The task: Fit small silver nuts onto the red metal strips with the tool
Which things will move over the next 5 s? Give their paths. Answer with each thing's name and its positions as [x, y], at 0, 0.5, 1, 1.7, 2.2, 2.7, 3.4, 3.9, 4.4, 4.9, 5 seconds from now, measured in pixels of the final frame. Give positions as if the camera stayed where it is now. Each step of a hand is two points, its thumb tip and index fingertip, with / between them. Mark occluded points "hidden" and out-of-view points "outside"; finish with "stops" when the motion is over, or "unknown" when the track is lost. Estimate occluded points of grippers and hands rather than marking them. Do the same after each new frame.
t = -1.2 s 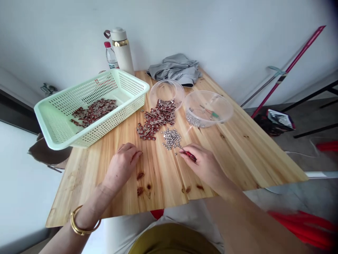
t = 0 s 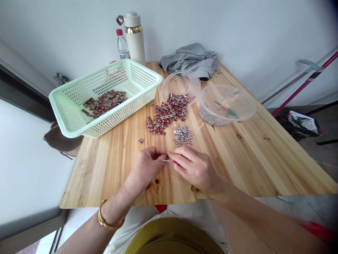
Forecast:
small red-handled screwdriver: [175, 162] [179, 156] [157, 173] [176, 158] [181, 164] [178, 161] stops
red metal strip: [163, 157] [166, 155] [140, 148] [163, 158] stops
left hand: [168, 156]/[168, 158] [166, 155]/[167, 156] [139, 148]/[139, 149] [164, 160]/[165, 161] [164, 159]/[165, 160] [158, 156]/[160, 160] stops
right hand: [176, 158]/[168, 156] [178, 153]/[172, 155] [157, 177]/[156, 177] [172, 157]/[168, 160] [178, 162]/[168, 155] [180, 167]/[170, 155] stops

